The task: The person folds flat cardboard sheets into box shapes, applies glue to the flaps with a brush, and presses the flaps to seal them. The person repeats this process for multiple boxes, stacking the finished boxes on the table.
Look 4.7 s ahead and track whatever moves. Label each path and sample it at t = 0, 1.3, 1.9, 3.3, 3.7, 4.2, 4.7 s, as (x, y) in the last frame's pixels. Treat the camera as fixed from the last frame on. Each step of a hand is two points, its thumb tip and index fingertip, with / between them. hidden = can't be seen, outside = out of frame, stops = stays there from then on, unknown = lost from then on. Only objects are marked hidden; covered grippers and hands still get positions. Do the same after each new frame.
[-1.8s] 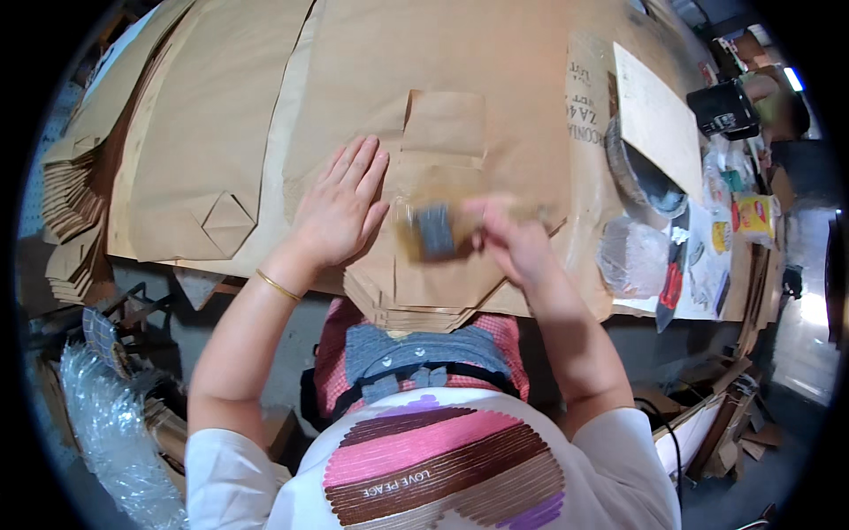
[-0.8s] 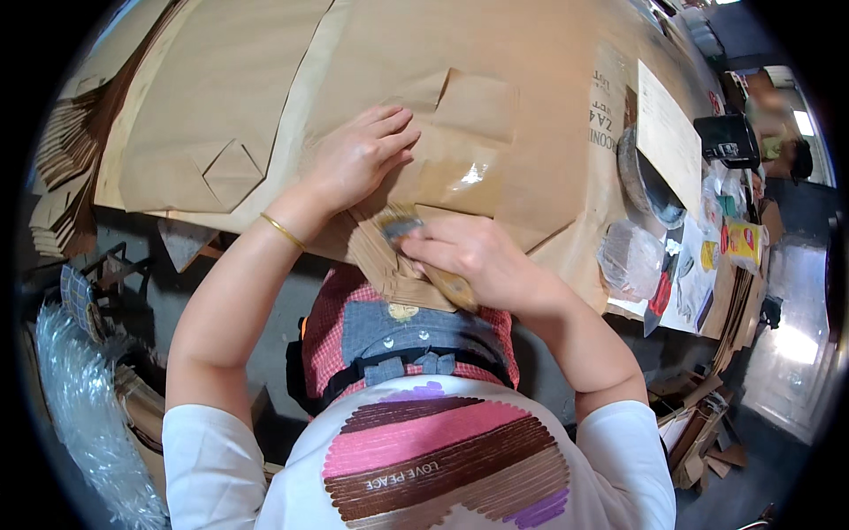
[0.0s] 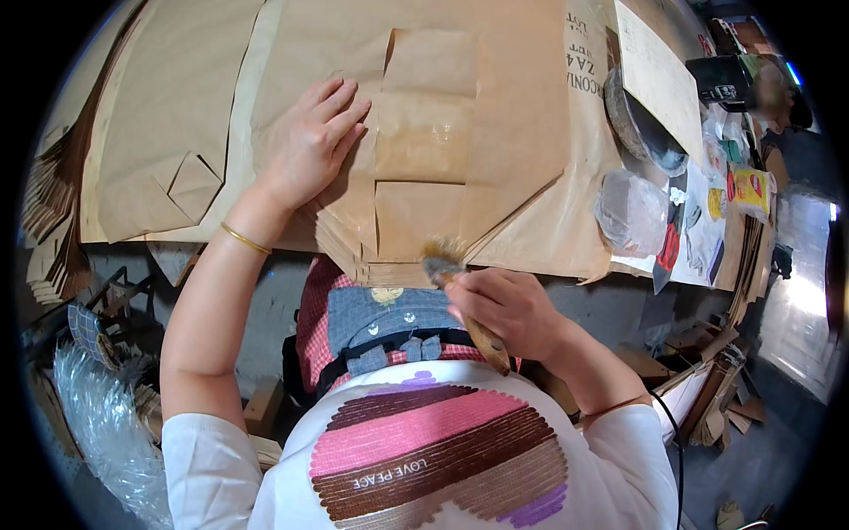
wooden-handled glue brush: (464, 302) (432, 28) (649, 192) stops
brown kraft paper sack: (424, 53) (414, 15) (424, 26) (418, 37) stops
left hand: (356, 123)/(364, 99) (360, 136)/(349, 120) (332, 128)/(332, 113) (308, 149)/(328, 118) (326, 206)/(359, 176) (334, 251)/(351, 205) (354, 144)/(328, 148)
right hand: (457, 312)/(455, 296) (416, 24)/(426, 33) (631, 217)/(634, 197) (517, 171)/(504, 148) (528, 216)/(513, 184) (492, 239)/(492, 215) (482, 161)/(496, 167)

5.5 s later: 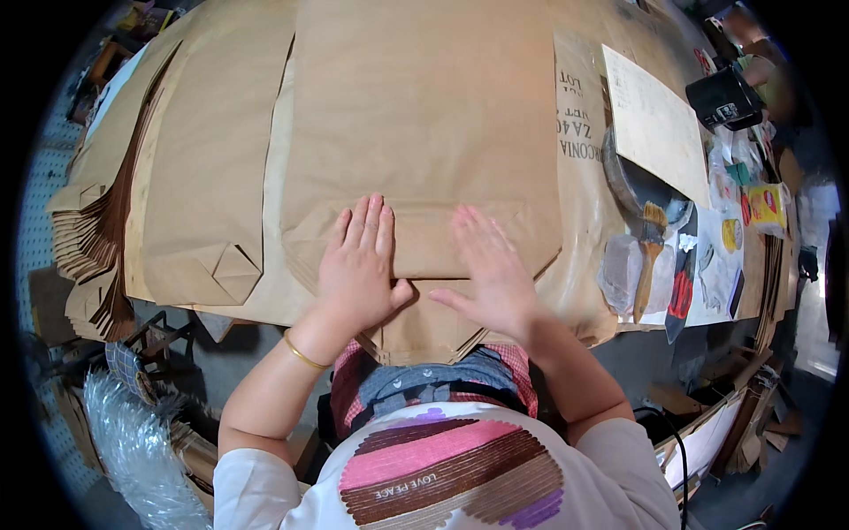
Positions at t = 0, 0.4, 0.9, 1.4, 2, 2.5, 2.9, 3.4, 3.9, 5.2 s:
brown kraft paper sack: (422, 106) (357, 58) (203, 159) stops
brown kraft paper sack: hidden hidden (408, 112) (405, 114) (420, 131) stops
left hand: (401, 277)/(382, 206) (375, 228)/(364, 221) (194, 280)/(192, 258) (283, 270)/(291, 228) (335, 231)/(334, 223) (324, 239)/(325, 211) (322, 227)/(324, 214) (321, 236)/(322, 240) (380, 290)/(335, 217) (348, 186)/(364, 171)
right hand: (442, 282)/(463, 213) (453, 240)/(451, 205) (452, 219)/(448, 211) (505, 216)/(513, 185) (513, 235)/(523, 217) (508, 247)/(505, 237) (524, 223)/(520, 216) (522, 224)/(525, 225) (461, 285)/(502, 219) (364, 257)/(377, 259)

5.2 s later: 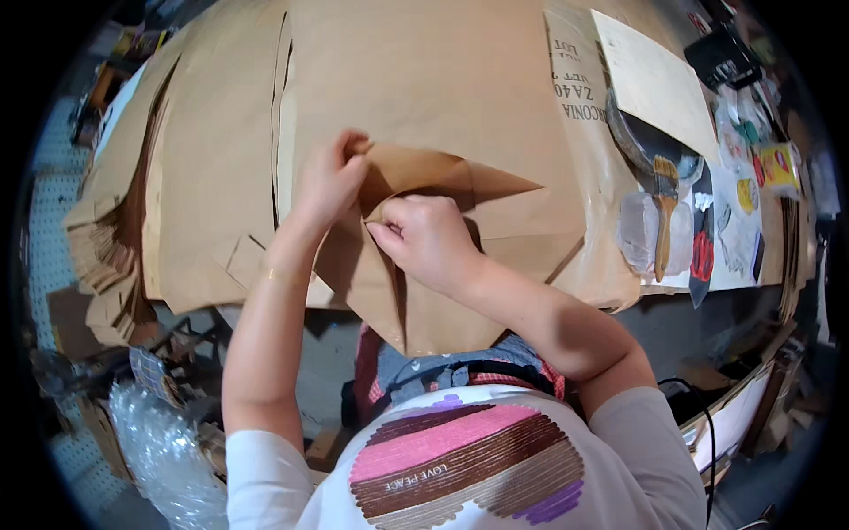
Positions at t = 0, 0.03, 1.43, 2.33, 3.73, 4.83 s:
wooden-handled glue brush: (665, 212) (665, 212) (665, 212) (675, 225) (434, 185) (508, 176)
brown kraft paper sack: (422, 109) (421, 111) (416, 92) (435, 76) (406, 94) (403, 99)
left hand: (356, 162)/(371, 149) (365, 154)/(376, 142) (373, 236)/(387, 203) (383, 267)/(387, 220) (395, 273)/(381, 154) (383, 251)/(367, 237)
right hand: (376, 228)/(389, 230) (378, 237)/(394, 238) (532, 262)/(527, 252) (670, 233)/(676, 223) (405, 190)/(408, 196) (502, 178)/(497, 167)

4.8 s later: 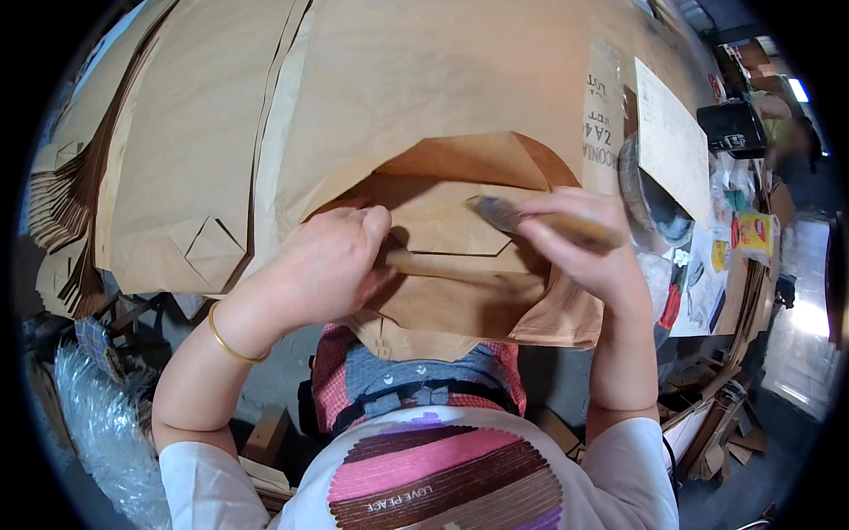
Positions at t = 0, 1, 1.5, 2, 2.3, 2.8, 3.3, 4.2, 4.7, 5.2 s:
wooden-handled glue brush: (541, 221) (585, 221) (516, 153) (485, 186) (540, 323) (479, 385) (448, 355) (588, 237) (534, 116) (501, 113)
brown kraft paper sack: (438, 99) (446, 92) (450, 101) (451, 98) (438, 96) (448, 104) (431, 109) (445, 98) (449, 90) (455, 69)
left hand: (377, 265)/(362, 246) (390, 195)/(387, 197) (360, 193)/(339, 142) (388, 240)/(391, 179) (385, 224)/(387, 166) (391, 216)/(390, 166) (390, 198)/(397, 176) (383, 206)/(393, 181) (382, 211)/(384, 184) (382, 207)/(376, 191)
right hand: (534, 222)/(531, 208) (619, 218)/(598, 201) (555, 168)/(531, 147) (513, 191)/(492, 172) (531, 326)/(528, 309) (475, 391)/(468, 378) (451, 366)/(437, 354) (569, 246)/(567, 239) (520, 116)/(520, 114) (484, 124)/(485, 118)

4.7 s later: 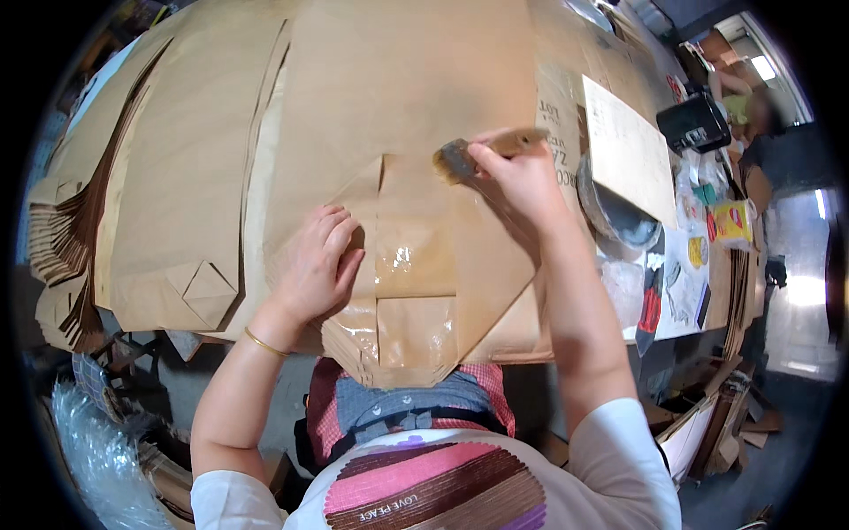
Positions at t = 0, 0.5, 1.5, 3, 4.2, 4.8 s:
wooden-handled glue brush: (488, 151) (457, 152) (623, 276) stops
brown kraft paper sack: (411, 135) (416, 116) (416, 132) (414, 142) (412, 100) (187, 165)
left hand: (359, 251)/(359, 226) (359, 247)/(353, 233) (318, 239)/(334, 224) (351, 261)/(335, 264) (421, 269)/(419, 239) (169, 295)/(167, 269)
right hand: (474, 152)/(475, 151) (440, 164)/(442, 158) (499, 246)/(496, 237) (475, 274)/(484, 276) (472, 271)/(484, 228) (442, 244)/(437, 233)

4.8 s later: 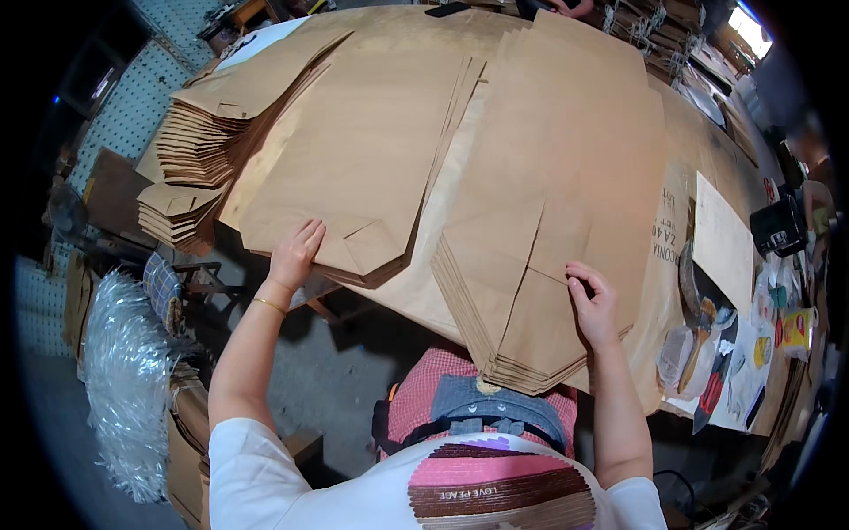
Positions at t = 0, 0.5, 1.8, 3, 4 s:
brown kraft paper sack: (564, 185) (566, 188) (573, 207) (572, 199) (570, 196)
left hand: (314, 243)/(324, 221) (463, 242)/(477, 227) (500, 314)/(497, 244) (537, 232)/(542, 225) (512, 317)/(521, 298)
right hand: (573, 281)/(571, 272) (608, 283)/(619, 266) (567, 340)/(603, 291) (544, 276)/(553, 271) (586, 338)/(585, 310)

